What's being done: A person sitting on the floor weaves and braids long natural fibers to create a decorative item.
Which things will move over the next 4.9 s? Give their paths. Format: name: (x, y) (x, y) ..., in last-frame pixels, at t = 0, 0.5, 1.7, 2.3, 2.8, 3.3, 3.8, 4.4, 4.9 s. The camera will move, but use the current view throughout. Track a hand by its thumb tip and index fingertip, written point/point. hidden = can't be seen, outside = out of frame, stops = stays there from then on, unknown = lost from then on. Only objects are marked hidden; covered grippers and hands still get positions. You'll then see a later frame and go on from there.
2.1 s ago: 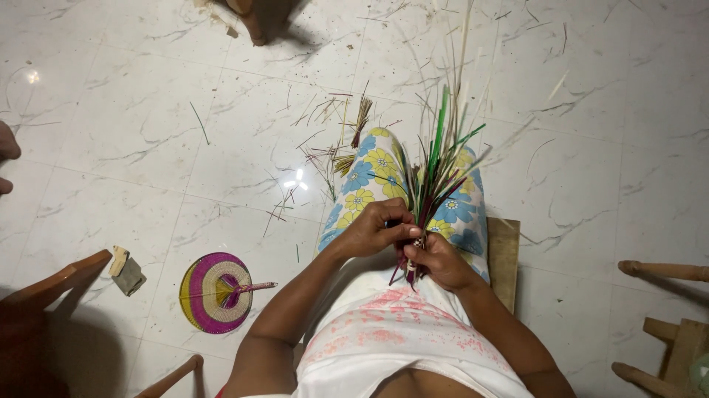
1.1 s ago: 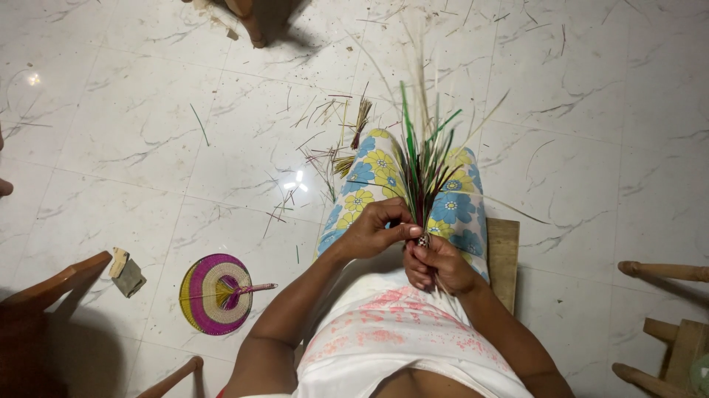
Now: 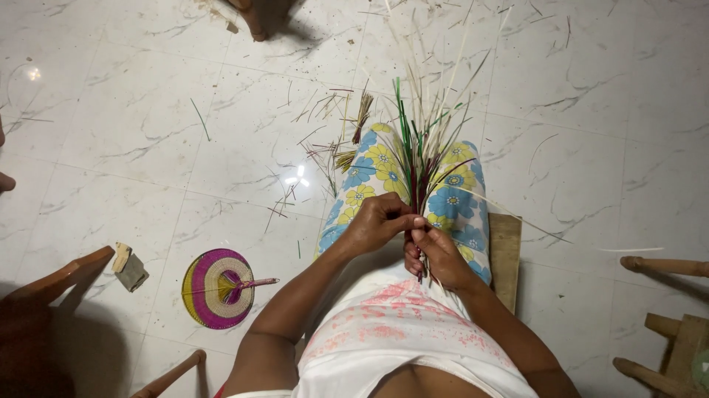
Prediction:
bundle of colored fibers with woven handle: (419, 201) (418, 199) (418, 198) (402, 186) (410, 196) (410, 196) (408, 195) (412, 192) (404, 196)
left hand: (424, 221)/(416, 221) (422, 217)/(410, 222) (423, 215)/(410, 220) (410, 201)/(397, 211) (416, 214)/(405, 217) (412, 218)/(406, 218) (409, 212)/(406, 216) (414, 216)/(406, 221) (403, 215)/(403, 216)
right hand: (415, 229)/(409, 239) (407, 235)/(405, 243) (408, 234)/(408, 236) (409, 248)/(407, 241) (454, 218)/(450, 201) (416, 191)/(419, 188) (402, 244)/(401, 241) (416, 202)/(417, 203) (399, 234)/(405, 236)

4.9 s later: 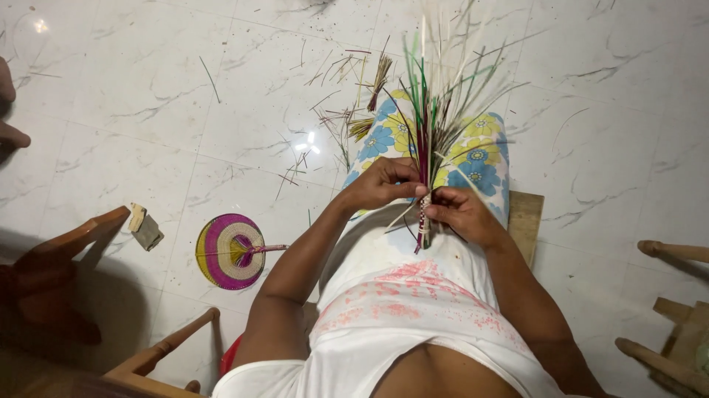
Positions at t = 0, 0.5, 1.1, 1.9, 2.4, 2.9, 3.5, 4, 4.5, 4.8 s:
bundle of colored fibers with woven handle: (428, 170) (431, 168) (434, 168) (427, 166) (429, 167) (432, 168) (428, 167) (436, 161) (434, 161) (444, 151)
left hand: (426, 191)/(425, 192) (431, 188)/(429, 182) (437, 190)/(431, 186) (427, 187)/(422, 185) (426, 182)/(427, 183) (434, 189)/(422, 194) (428, 190)/(421, 192) (434, 183)/(429, 181) (438, 187)/(431, 187) (434, 176)/(432, 172)
right hand: (420, 210)/(425, 213) (420, 205)/(429, 202) (452, 154)/(442, 155) (420, 221)/(419, 221) (435, 202)/(437, 193) (436, 197)/(434, 197) (427, 189)/(433, 190) (420, 197)/(418, 173) (433, 198)/(426, 184) (443, 178)/(455, 166)

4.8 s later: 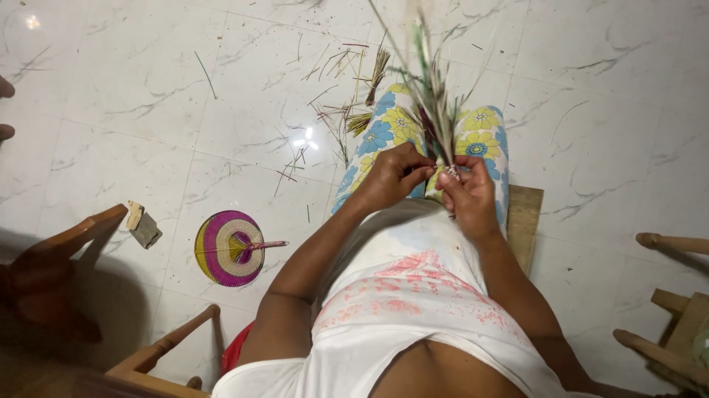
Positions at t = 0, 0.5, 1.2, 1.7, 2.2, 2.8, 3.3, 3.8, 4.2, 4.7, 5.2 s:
bundle of colored fibers with woven handle: (444, 146) (531, 124) (448, 143) (431, 145) (406, 148) (408, 149) (408, 149) (409, 150) (407, 152) (405, 149) (357, 124)
left hand: (434, 171)/(432, 168) (387, 159)/(386, 157) (455, 162)/(447, 167) (440, 161)/(429, 170) (425, 161)/(409, 174) (426, 163)/(411, 175) (427, 164)/(411, 176) (427, 164)/(411, 176) (423, 165)/(408, 177) (420, 161)/(407, 173) (375, 119)/(376, 137)
right hand: (443, 174)/(455, 161) (519, 146)/(536, 141) (443, 178)/(462, 158) (435, 179)/(427, 182) (426, 176)/(426, 183) (428, 179)/(429, 183) (428, 179)/(430, 183) (429, 179)/(429, 184) (427, 181)/(428, 183) (433, 175)/(428, 178) (455, 158)/(437, 162)

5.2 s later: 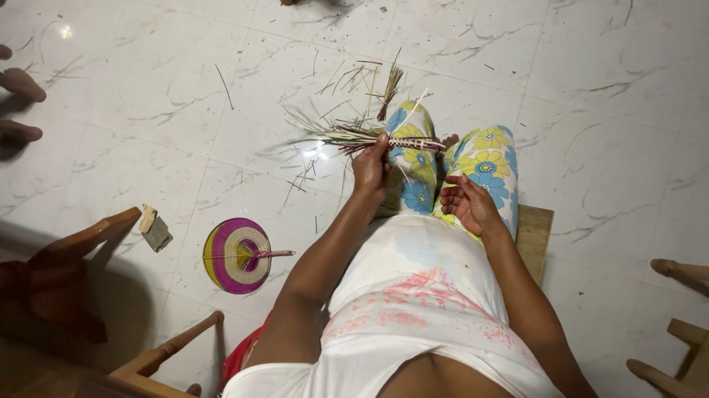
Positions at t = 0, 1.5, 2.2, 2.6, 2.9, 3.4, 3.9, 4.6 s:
bundle of colored fibers with woven handle: (369, 138) (430, 164) (434, 165) (438, 168) (436, 168) (438, 156) (439, 164) (439, 166)
left hand: (386, 135)/(387, 152) (431, 179)/(428, 176) (431, 180)/(429, 173) (437, 185)/(435, 180) stops
right hand: (463, 175)/(446, 178) (428, 208)/(435, 194) (427, 208)/(429, 194) (437, 198)/(452, 175) (440, 162)/(439, 148) (430, 166)/(437, 155) (442, 173)/(445, 171) (445, 181)/(445, 177)

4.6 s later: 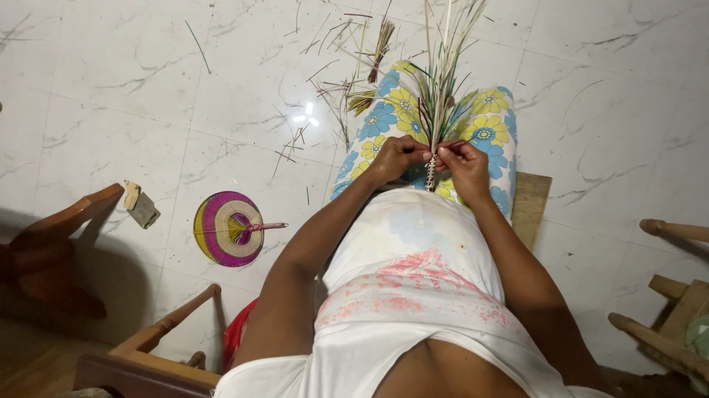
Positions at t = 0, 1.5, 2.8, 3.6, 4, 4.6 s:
left hand: (433, 156)/(431, 149) (430, 148)/(427, 150) (433, 161)/(429, 158) (433, 157)/(430, 158) (438, 161)/(435, 160) (435, 156)/(425, 161)
right hand: (441, 149)/(441, 144) (427, 171)/(432, 160) (440, 154)/(442, 148) (437, 176)/(440, 172) (443, 155)/(440, 154) (442, 157)/(441, 160)

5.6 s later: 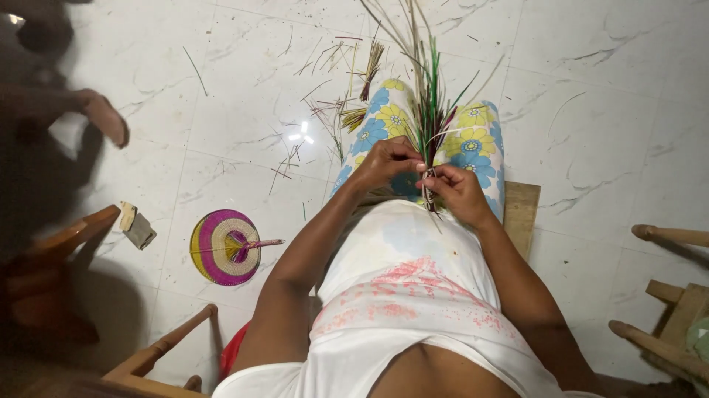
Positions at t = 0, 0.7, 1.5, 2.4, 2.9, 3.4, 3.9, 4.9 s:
bundle of colored fibers with woven handle: (428, 150) (433, 156) (440, 160) (447, 146) (445, 158) (441, 154) (441, 161) (441, 162)
left hand: (426, 168)/(423, 164) (427, 179)/(426, 173) (434, 176)/(434, 176) stops
right hand: (421, 179)/(422, 177) (423, 188)/(423, 191) (436, 182)/(460, 156) (435, 162)/(438, 155) (449, 152)/(441, 139) (432, 177)/(432, 166) (418, 215)/(419, 209) (449, 159)/(451, 153)

